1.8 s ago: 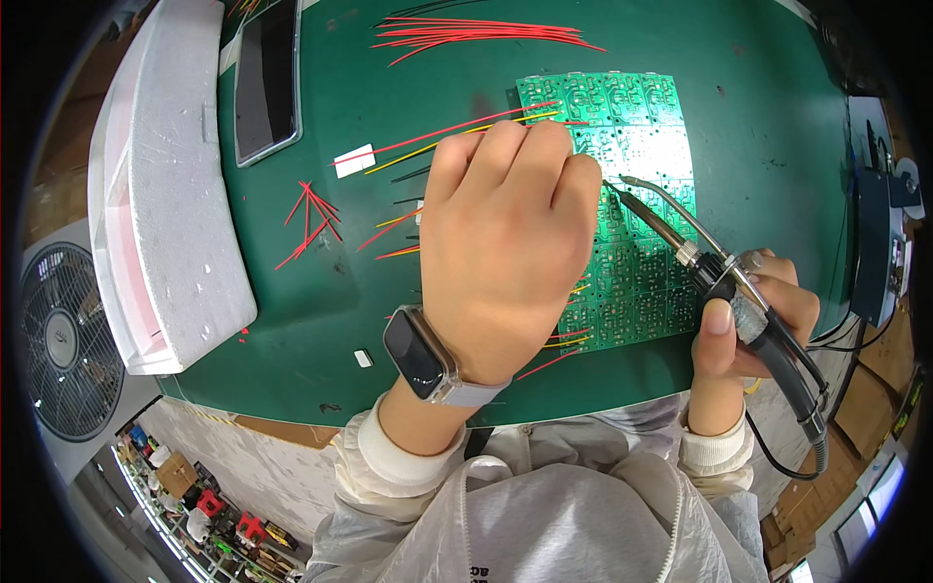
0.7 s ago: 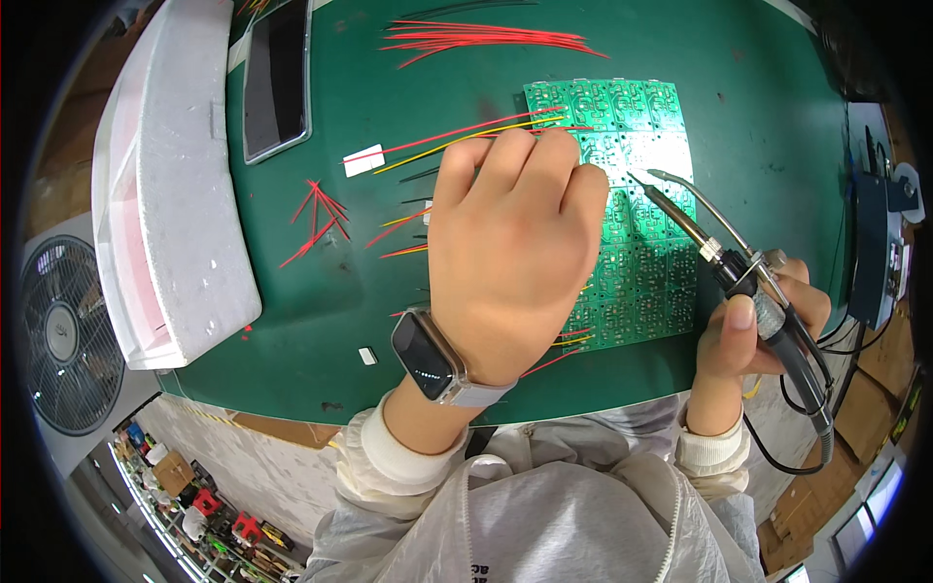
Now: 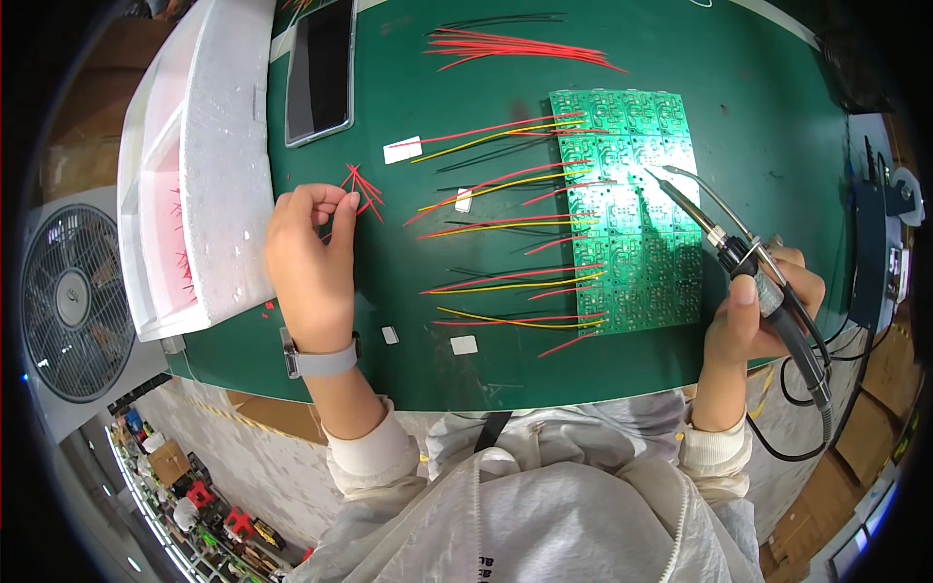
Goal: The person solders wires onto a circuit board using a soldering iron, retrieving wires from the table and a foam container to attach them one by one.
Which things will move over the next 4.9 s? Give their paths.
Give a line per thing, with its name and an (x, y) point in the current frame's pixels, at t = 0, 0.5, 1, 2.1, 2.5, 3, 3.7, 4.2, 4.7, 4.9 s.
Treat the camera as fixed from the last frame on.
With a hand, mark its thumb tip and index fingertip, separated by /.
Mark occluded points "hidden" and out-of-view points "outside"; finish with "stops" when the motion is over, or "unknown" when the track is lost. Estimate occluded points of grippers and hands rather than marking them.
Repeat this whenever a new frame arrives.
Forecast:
soldering iron with solder feed tube: (739, 259) (744, 266) (735, 303) (711, 313) (710, 312) (708, 312) (706, 311) (757, 290) (764, 273) (763, 275)
green circuit board panel: (631, 210) (631, 210) (631, 210) (631, 210) (631, 210) (631, 210) (631, 210) (627, 206) (616, 173) (619, 173)
short red wire: hidden (364, 209) hidden (593, 233) (590, 232) (592, 232) (589, 232) (571, 216) (553, 199) (553, 199)
left hand: (345, 199)/(336, 202) (372, 227)/(364, 215) (587, 238)/(599, 231) (579, 239)/(583, 228) (579, 239)/(586, 231) (577, 238)/(585, 229) (577, 240)/(587, 229) (592, 247)/(602, 227) (627, 305)/(650, 268) (561, 276)/(573, 251)
right hand: (742, 280)/(775, 266) (741, 285)/(777, 272) (732, 329)/(773, 309) (704, 340)/(752, 315) (700, 340)/(750, 311) (699, 340)/(746, 312) (696, 341)/(746, 321) (752, 319)/(790, 309) (758, 299)/(791, 290) (760, 298)/(791, 293)

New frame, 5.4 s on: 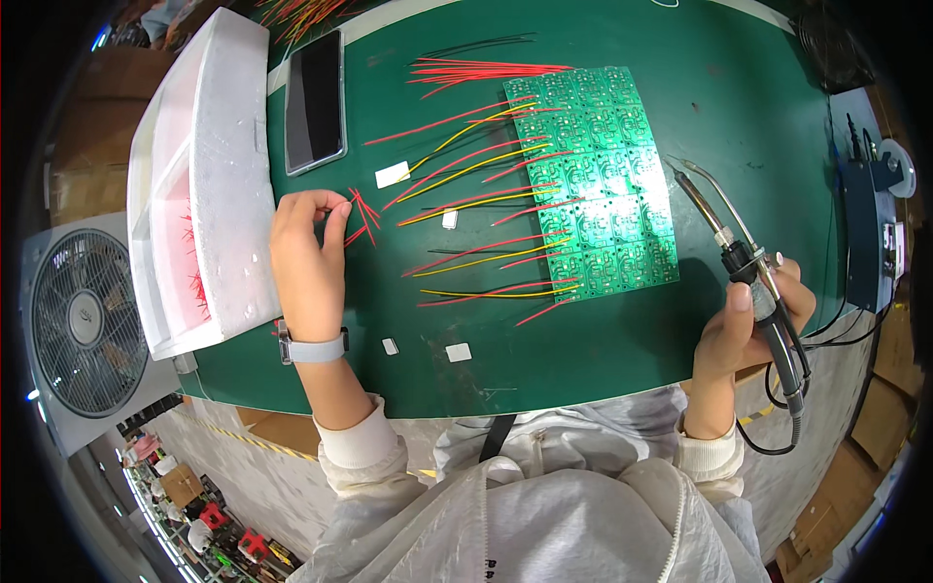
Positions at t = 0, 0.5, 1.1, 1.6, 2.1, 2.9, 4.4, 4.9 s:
soldering iron with solder feed tube: (739, 262) (722, 278) (695, 317) (687, 313) (691, 316) (687, 316) (743, 272) (745, 265)
short red wire: (338, 210) (424, 230) (547, 264) (547, 264) (550, 263) (555, 260) hidden (545, 227)
left hand: (343, 209)/(335, 203) (566, 266)/(579, 256) (555, 254)/(568, 244) (554, 255)/(565, 241) (553, 255)/(566, 241) (554, 252)/(564, 240) (578, 275)/(573, 217) (342, 245)/(333, 237)
right hand: (735, 286)/(774, 273) (708, 299)/(758, 288) (684, 350)/(727, 318) (677, 347)/(721, 314) (675, 350)/(722, 316) (674, 348)/(719, 315) (743, 293)/(775, 285) (743, 283)/(772, 278)

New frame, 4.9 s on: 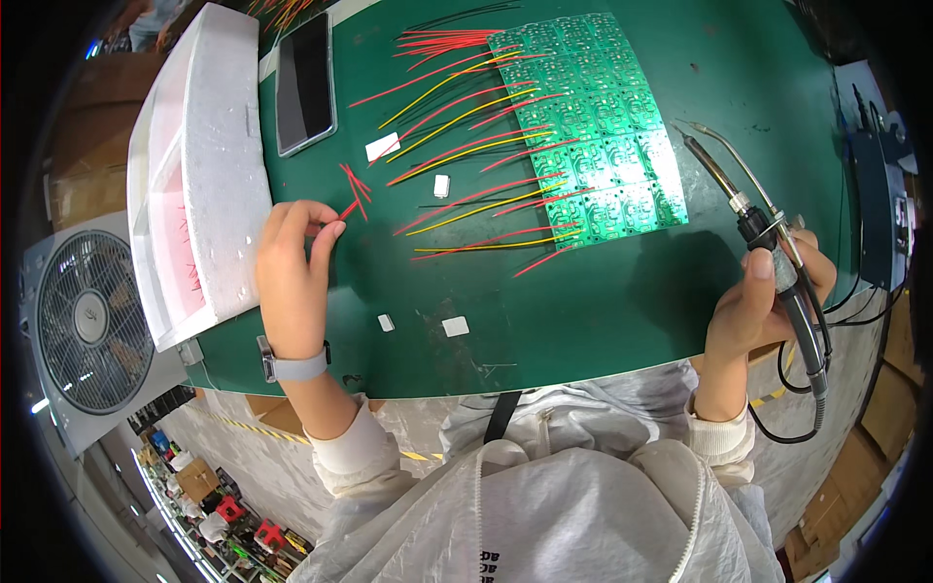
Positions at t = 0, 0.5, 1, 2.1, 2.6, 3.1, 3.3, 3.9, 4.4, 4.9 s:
soldering iron with solder feed tube: (758, 230) (749, 231) (745, 255) (716, 306) (708, 307) (707, 307) (707, 306) (704, 307) (706, 306) (731, 294)
short red wire: (335, 222) (336, 214) (591, 245) (592, 241) (592, 240) (592, 240) (592, 241) (593, 241) (597, 241) hidden
left hand: (333, 224)/(323, 217) (326, 231)/(324, 226) (577, 260)/(578, 242) (560, 245)/(575, 237) (559, 241)/(575, 234) unknown
right hand: (757, 249)/(787, 245) (746, 255)/(782, 247) (738, 281)/(783, 264) (702, 342)/(754, 305) (695, 340)/(748, 304) (695, 340)/(747, 303) (695, 340)/(747, 302) (692, 340)/(742, 304) (697, 339)/(745, 303) (725, 322)/(768, 295)

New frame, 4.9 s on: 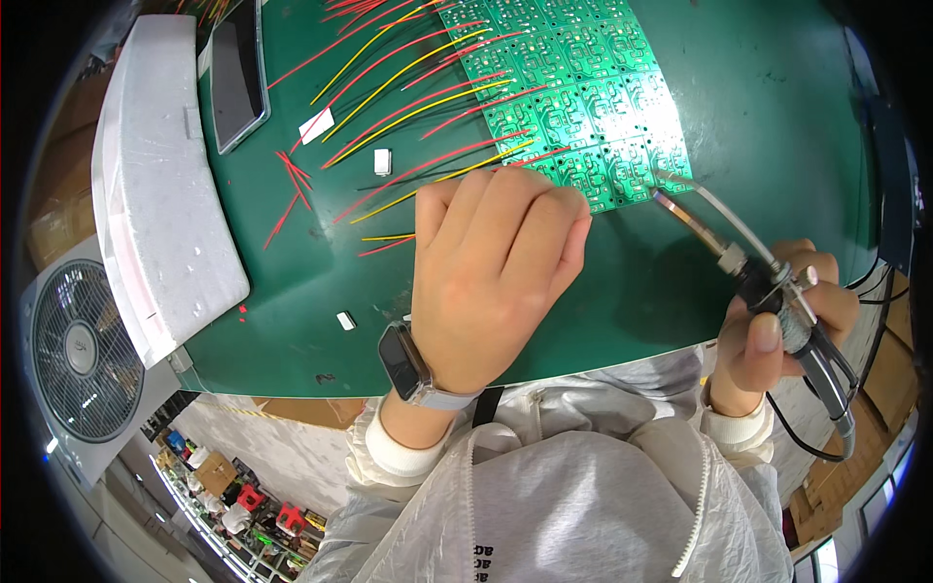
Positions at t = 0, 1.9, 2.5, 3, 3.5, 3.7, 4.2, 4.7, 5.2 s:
soldering iron with solder feed tube: (758, 286) (760, 27) (714, 99) (689, 92) (685, 84) (681, 77) (682, 74) (677, 80) (675, 80)
thin black wire: hidden outside (545, 53) (542, 52) (544, 50) stops
left hand: (556, 216)/(571, 211) outside (500, 51)/(494, 33) (500, 54)/(492, 37) (500, 52)/(492, 36) (502, 52)/(494, 34) (499, 54)/(496, 32) (505, 61)/(495, 44) (508, 57)/(494, 40)
right hand: (752, 323)/(800, 289) (758, 25)/(778, 36) (720, 108)/(763, 109) (695, 105)/(747, 100) (690, 90)/(740, 86) (689, 82)/(738, 80) (690, 78)/(739, 74) (684, 91)/(741, 82) (681, 93)/(747, 82)

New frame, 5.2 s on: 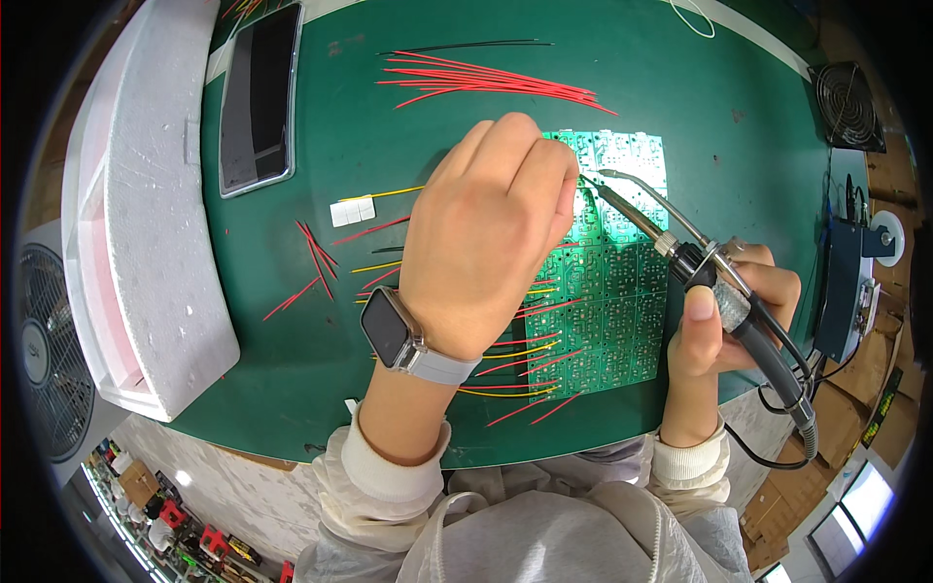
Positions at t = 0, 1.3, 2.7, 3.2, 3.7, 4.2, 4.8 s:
soldering iron with solder feed tube: (692, 267) (748, 239) (726, 314) (701, 323) (694, 321) (694, 318) (682, 329)
thin black wire: (582, 175) (486, 177) stops
thin black wire: (469, 45) (519, 40) hidden (556, 227) (583, 228) (587, 227) (594, 230)
left hand: (553, 190)/(553, 178) (515, 21)/(496, 23) (541, 205)/(544, 192) (547, 229)/(558, 219) (546, 225)/(559, 215) (546, 224)/(565, 215) (551, 229)/(574, 225)
right hand: (698, 291)/(742, 271) (756, 248)/(776, 251) (725, 342)/(762, 322) (705, 349)/(745, 328) (698, 345)/(740, 321) (698, 340)/(739, 317) (669, 357)/(727, 335)

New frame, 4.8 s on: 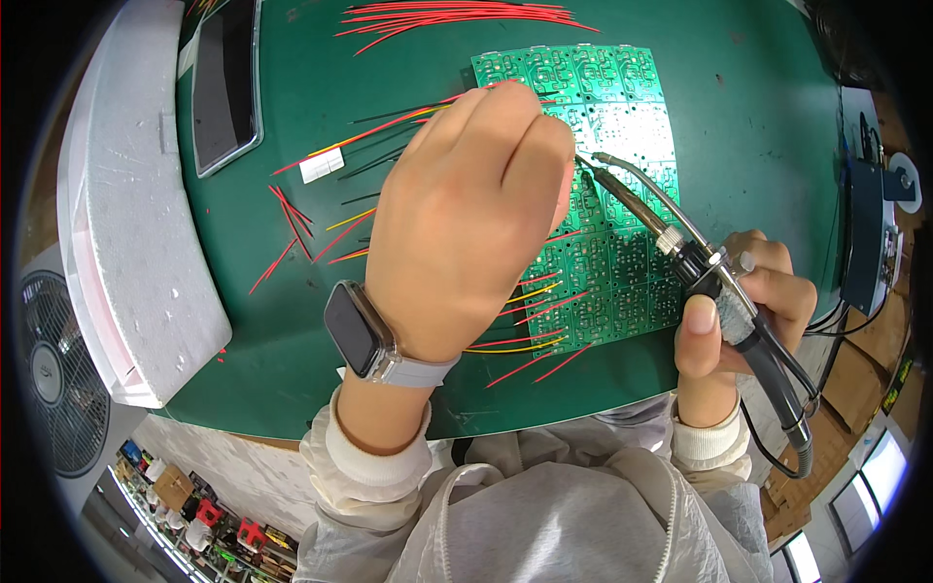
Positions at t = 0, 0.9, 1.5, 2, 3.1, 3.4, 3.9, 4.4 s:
soldering iron with solder feed tube: (695, 268) (714, 271) (727, 272) (769, 241) (756, 239) (749, 258) (704, 326) (698, 325)
thin black wire: (579, 157) (581, 158) hidden hidden (485, 159) stops
left hand: (532, 164)/(552, 151) (530, 164)/(557, 150) (532, 164)/(559, 151) (527, 152)/(539, 138) (487, 22)/(479, 18) (531, 231)/(542, 223) (524, 230)/(537, 223) (521, 233)/(537, 226)

